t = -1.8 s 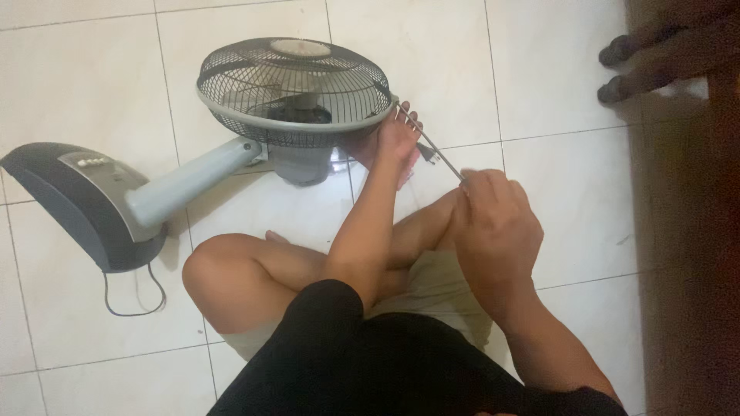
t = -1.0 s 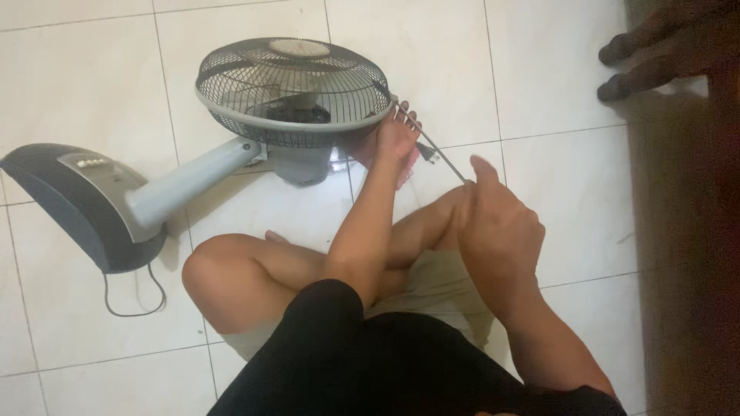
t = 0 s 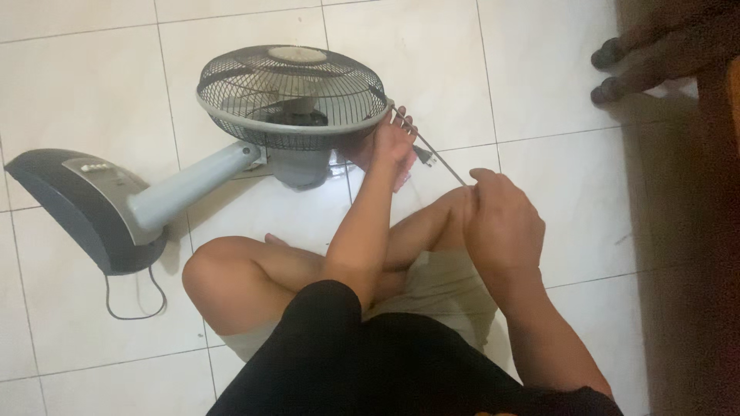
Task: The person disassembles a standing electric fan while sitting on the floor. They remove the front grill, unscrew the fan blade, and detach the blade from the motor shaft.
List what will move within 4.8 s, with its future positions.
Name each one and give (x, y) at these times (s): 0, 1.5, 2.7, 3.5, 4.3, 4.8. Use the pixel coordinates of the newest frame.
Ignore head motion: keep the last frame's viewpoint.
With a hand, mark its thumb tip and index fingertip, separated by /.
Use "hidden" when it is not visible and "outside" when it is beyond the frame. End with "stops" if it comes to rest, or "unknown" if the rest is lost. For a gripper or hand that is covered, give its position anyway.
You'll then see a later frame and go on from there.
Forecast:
gray electric fan body: (245, 157) (251, 155) (257, 146) (306, 61) (231, 83) (219, 136)
orange-handled screwdriver: (452, 171) (378, 163) stops
front wire grill with logo: (294, 82) (294, 82) (309, 80) outside (188, 138) (174, 192)
gray three-blade fan propeller: hidden (302, 105) (318, 96) outside (220, 79) (179, 165)
left hand: (389, 109)/(394, 107) (258, 176)/(224, 156) (260, 163)/(241, 146) (309, 70)/(295, 63) (283, 115)/(282, 110) (62, 98)/(78, 86)
right hand: (471, 192)/(476, 174) (401, 136)/(397, 144) (420, 90)/(400, 91) outside outside outside

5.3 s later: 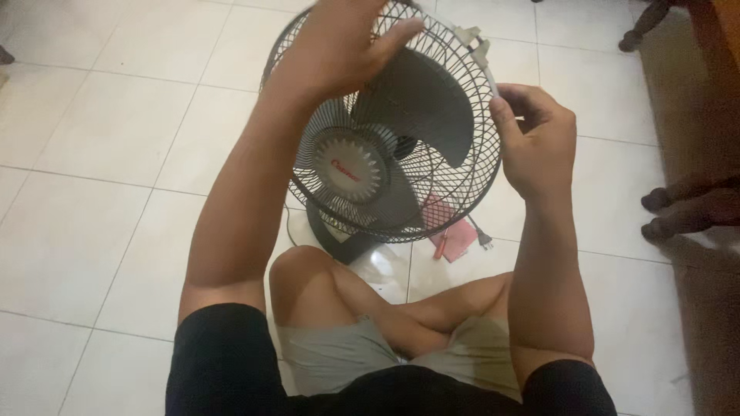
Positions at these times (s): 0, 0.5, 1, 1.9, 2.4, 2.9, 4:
left hand: (415, 29)/outside (459, 105)/(451, 69) (487, 165)/(447, 121) (493, 163)/(444, 114) (489, 166)/(443, 117) (490, 167)/(443, 123) (483, 171)/(441, 128)
right hand: (494, 100)/(493, 92) (500, 99)/(495, 98) (501, 89)/(497, 95) (505, 83)/(486, 94) (509, 78)/(497, 88) (506, 83)/(495, 96) (466, 49)/(472, 47)

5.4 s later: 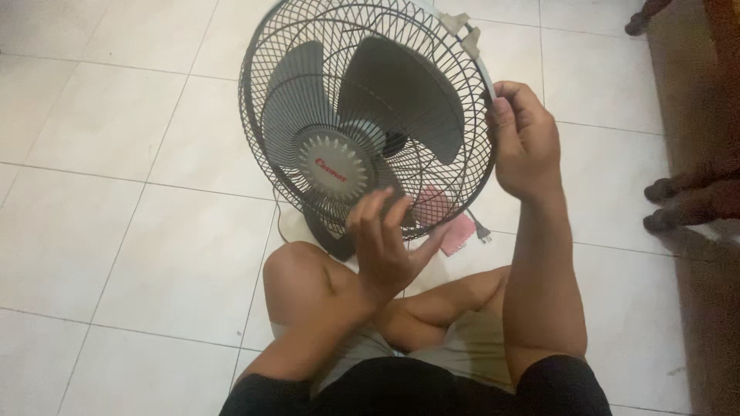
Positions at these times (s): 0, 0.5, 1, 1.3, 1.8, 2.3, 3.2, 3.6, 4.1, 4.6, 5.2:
gray electric fan body: (370, 141) (359, 142) (363, 146) (363, 157) (377, 157) (375, 153) (387, 151) (383, 144) stops
front wire grill with logo: (345, 144) (339, 146) (339, 146) (343, 160) (342, 163) (338, 159) (376, 201) (373, 198) (388, 223) (523, 257) (564, 194)
left hand: (447, 226)/(404, 199) (420, 241)/(370, 214) (470, 195)/(460, 142) (480, 194)/(477, 139) (482, 142)/(467, 126) (468, 170)/(440, 136) (429, 189)/(384, 180) (391, 193)/(352, 189) (405, 214)/(359, 217) (375, 236)/(357, 236) (371, 256)/(362, 250)
right hand: (497, 96)/(483, 96) (490, 93)/(480, 97) (490, 103)/(479, 103) (490, 114)/(482, 117) (485, 115)/(484, 120) (480, 116)/(477, 119) (485, 95)/(488, 105) (497, 207)/(490, 205) (481, 250)/(475, 267) (675, 310)/(647, 321) (646, 249)/(620, 255)

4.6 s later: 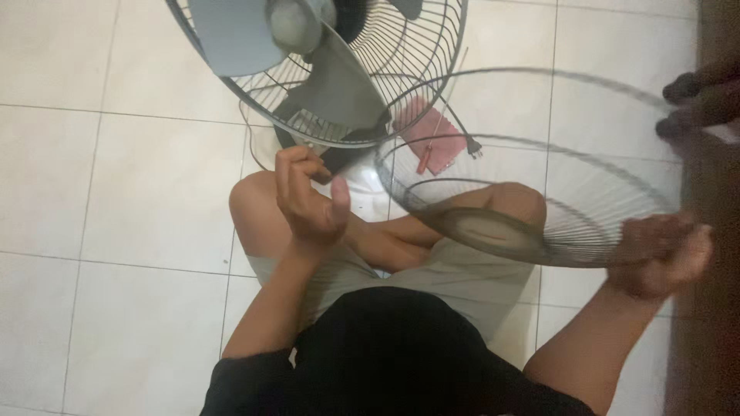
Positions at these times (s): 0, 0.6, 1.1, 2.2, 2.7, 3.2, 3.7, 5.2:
gray electric fan body: (332, 46) (332, 46) (342, 72) (358, 58) (360, 53) (381, 45) (353, 46) (353, 46)
front wire grill with logo: (526, 185) (589, 99) (566, 91) (524, 80) stops
round plastic blade cap: (291, 23) (291, 23) (291, 23) (291, 23) (291, 23) (291, 23) (291, 23) (305, 57)
gray three-blade fan propeller: (303, 18) (303, 18) (303, 18) (303, 18) (303, 18) (303, 18) (303, 18) (319, 42)
left hand: (341, 176)/(323, 176) (359, 187)/(349, 181) (334, 148)/(312, 121) (303, 151)/(274, 124) (329, 151)/(294, 119) (316, 164)/(299, 155) (261, 147)/(266, 162) (245, 100)/(241, 95)
right hand: (700, 237)/(664, 248) (679, 163)/(645, 171) (606, 155)/(585, 142) (536, 178)/(527, 190) (550, 188)/(549, 209) (426, 142)/(435, 143) (364, 111)/(385, 104) (323, 82)/(311, 43)

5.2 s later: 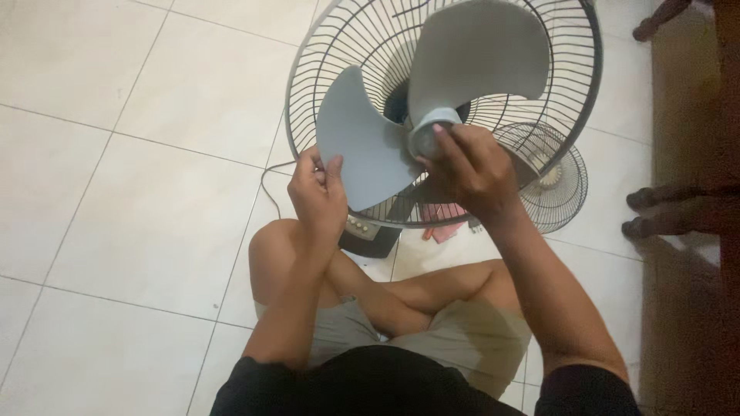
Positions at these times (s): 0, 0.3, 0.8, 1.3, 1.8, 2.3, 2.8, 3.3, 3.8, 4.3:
right hand: (425, 157)/(434, 127) (442, 157)/(422, 133) (416, 154)/(454, 140) (434, 165)/(462, 161) (430, 164)/(456, 155) (434, 162)/(461, 160) (429, 172)/(447, 151) (420, 172)/(450, 144) (431, 168)/(442, 150) (427, 164)/(446, 141)

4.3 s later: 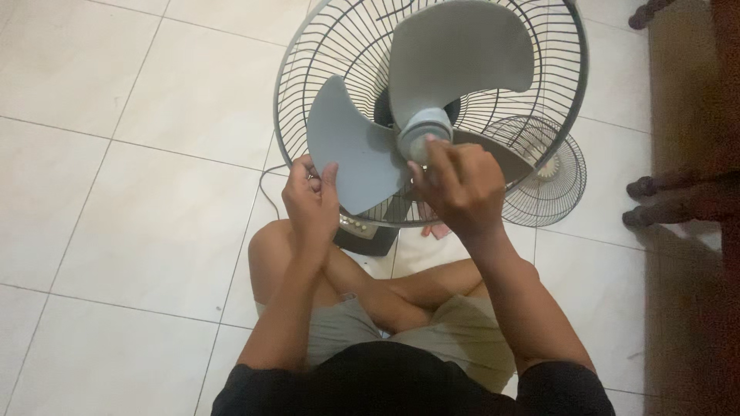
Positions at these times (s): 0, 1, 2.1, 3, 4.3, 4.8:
round plastic blade cap: (424, 143) (424, 144) (443, 239) (418, 246) (426, 260) (426, 260)
gray three-blade fan propeller: (424, 128) (423, 128) (425, 134) (422, 131) (426, 142) (429, 149)
left hand: (334, 166)/(326, 165) (332, 164)/(324, 162) (334, 163)/(326, 162) (348, 168)/(323, 152) (352, 176)/(324, 157) (293, 192)/(325, 157)
right hand: (417, 164)/(435, 141) (415, 160)/(436, 134) (432, 245)/(454, 229) (410, 263)/(424, 256) (412, 145)/(430, 98) (411, 148)/(441, 106)

